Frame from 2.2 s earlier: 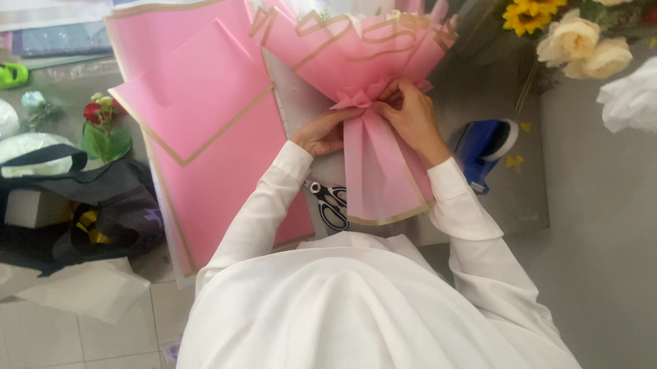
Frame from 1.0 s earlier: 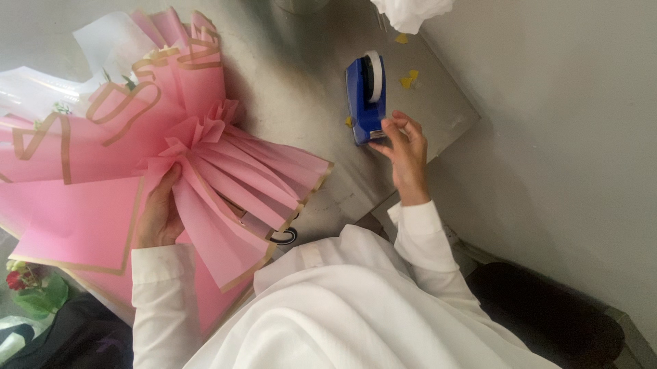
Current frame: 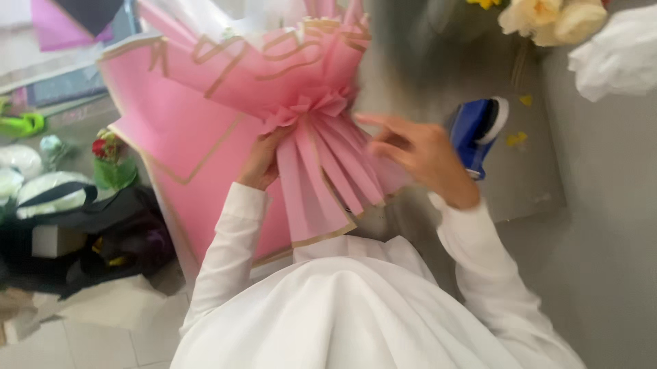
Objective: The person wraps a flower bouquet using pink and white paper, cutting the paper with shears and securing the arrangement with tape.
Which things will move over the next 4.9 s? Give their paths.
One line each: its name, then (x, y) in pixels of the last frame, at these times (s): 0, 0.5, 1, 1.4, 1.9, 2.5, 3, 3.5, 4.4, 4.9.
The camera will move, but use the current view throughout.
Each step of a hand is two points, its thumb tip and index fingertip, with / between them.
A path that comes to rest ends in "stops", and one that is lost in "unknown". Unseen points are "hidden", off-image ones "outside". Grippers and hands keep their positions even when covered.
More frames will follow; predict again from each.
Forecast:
bouquet wrapped in pink paper: (296, 103) (283, 103) (292, 100) (293, 101) (294, 101) (303, 106) (303, 104) (290, 103) (292, 122) (242, 102)
left hand: (295, 120)/(299, 127) (292, 120)/(298, 124) (303, 118)/(307, 116) (304, 123)/(306, 117) (298, 126)/(304, 123) (302, 130)/(306, 120) (303, 129)/(308, 121) (302, 126)/(306, 124) (269, 143)/(287, 137) (212, 143)/(228, 132)
right hand: (366, 147)/(359, 121) (297, 124)/(299, 91) (299, 118)/(310, 86) (310, 113)/(316, 85) (313, 112)/(317, 85) (319, 118)/(328, 74) (329, 110)/(334, 97) (294, 93)/(303, 91) (311, 159)/(307, 153) (478, 149)/(473, 141)

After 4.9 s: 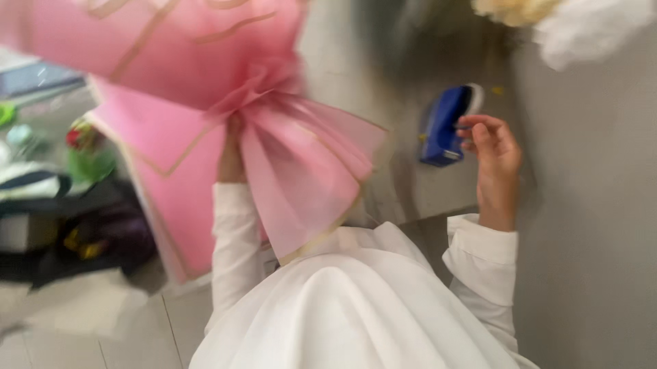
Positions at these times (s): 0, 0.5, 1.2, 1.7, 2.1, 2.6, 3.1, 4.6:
bouquet wrapped in pink paper: (241, 82) (255, 66) (256, 66) (278, 77) (263, 80) (271, 83) (269, 88) (272, 82)
left hand: (210, 122)/(225, 115) (255, 87)/(262, 81) (257, 82)/(267, 75) (282, 90)/(259, 101) (267, 103)/(252, 110) (272, 109)/(251, 112) (301, 134)/(244, 111) (281, 118)/(267, 89)
right hand: (478, 123)/(472, 118) (456, 150)/(451, 150) (437, 176)/(442, 183) (302, 126)/(304, 87) (279, 108)/(279, 93) (282, 112)/(282, 93) (278, 114)/(287, 92) (340, 113)/(327, 93)

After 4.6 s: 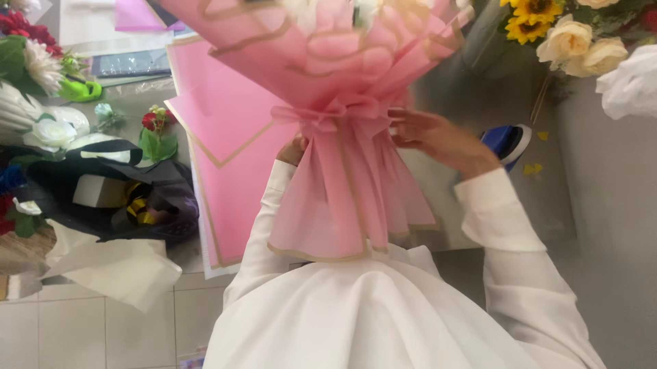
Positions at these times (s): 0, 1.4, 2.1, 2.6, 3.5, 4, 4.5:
bouquet wrapped in pink paper: (339, 97) (357, 89) (380, 78) (371, 81) stops
small pink gold-edged paper sheet: (221, 113) (221, 113) (230, 107) (236, 109) (249, 136) (219, 146) (229, 186)
left hand: (344, 129)/(333, 102) (372, 120)/(372, 99) (222, 141)/(198, 144) (194, 123)/(179, 127) (217, 162)/(218, 160) (221, 168)/(217, 154) (227, 194)/(221, 178)
right hand: (399, 131)/(386, 114) (382, 109)/(380, 87) (392, 96)/(403, 88) (387, 80)/(419, 82) (276, 107)/(283, 99) (256, 151)/(264, 139) (256, 208)/(249, 183)

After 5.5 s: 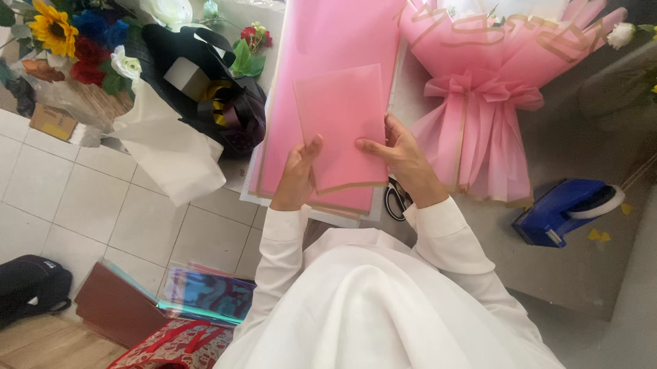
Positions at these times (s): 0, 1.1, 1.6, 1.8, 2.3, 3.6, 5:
black and white shears: (395, 195) (395, 195) (395, 190) (396, 193) (401, 212) (404, 191) (405, 187)
small pink gold-edged paper sheet: (342, 128) (339, 136) (326, 144) (321, 141) (326, 125) (343, 131) (356, 133)
left hand: (319, 140)/(332, 135) (330, 149)/(335, 153) (316, 149)/(324, 151) (313, 149)/(322, 150) (317, 132)/(332, 129) (328, 141)/(342, 134) (343, 147)/(356, 142)
right hand: (348, 144)/(358, 114) (377, 159)/(406, 127) (396, 214)/(417, 201) (396, 211)/(414, 193) (455, 236)/(388, 234) (456, 209)/(393, 219) (445, 208)/(391, 216)

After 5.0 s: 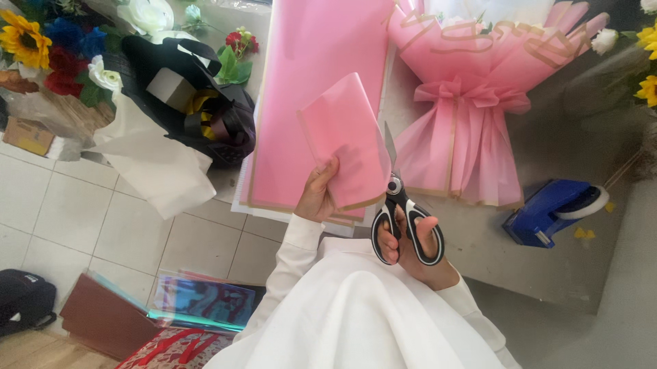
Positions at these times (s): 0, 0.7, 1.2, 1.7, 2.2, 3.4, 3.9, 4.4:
black and white shears: (398, 197) (402, 182) (397, 172) (386, 153) (373, 100) hidden (375, 99) (375, 99)
small pink gold-edged paper sheet: (347, 141) (356, 148) (355, 164) (349, 161) (313, 154) (296, 161) (314, 155) (334, 158)
left hand: (335, 156)/(347, 150) (346, 166)/(356, 159) (344, 176)/(354, 177) (336, 176)/(345, 178) (302, 163)/(305, 165) (282, 170)/(289, 171) (293, 171)/(303, 168) (290, 158)/(298, 163)
right hand: (438, 218)/(385, 225) (436, 199)/(387, 206) (430, 176)/(378, 187) (409, 159)/(376, 170) (373, 116)/(393, 98) (377, 103)/(389, 99) (355, 158)/(365, 130) (384, 172)/(389, 172)

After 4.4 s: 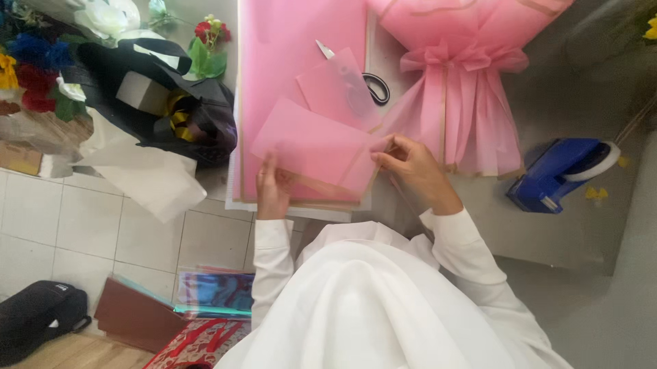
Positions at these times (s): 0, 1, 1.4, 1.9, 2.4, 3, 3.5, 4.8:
small pink gold-edged paper sheet: (316, 147) (486, 123) (528, 138) (550, 110) (416, 156) (420, 142) (449, 88) (443, 103)
small pink gold-edged paper sheet: (308, 182) (290, 161) stops
left hand: (272, 152)/(281, 155) (298, 176)/(255, 163) (427, 117)/(421, 77) (421, 144)/(430, 137) (399, 148)/(395, 119) (410, 127)/(413, 103) (436, 71)/(421, 63) (436, 114)/(429, 109)
right hand: (369, 156)/(375, 154) (547, 106)/(558, 93) (574, 130)/(590, 109) (617, 157)/(631, 156) (458, 198)/(471, 175) (457, 138)/(482, 110) (482, 81)/(504, 70) (444, 119)/(447, 112)

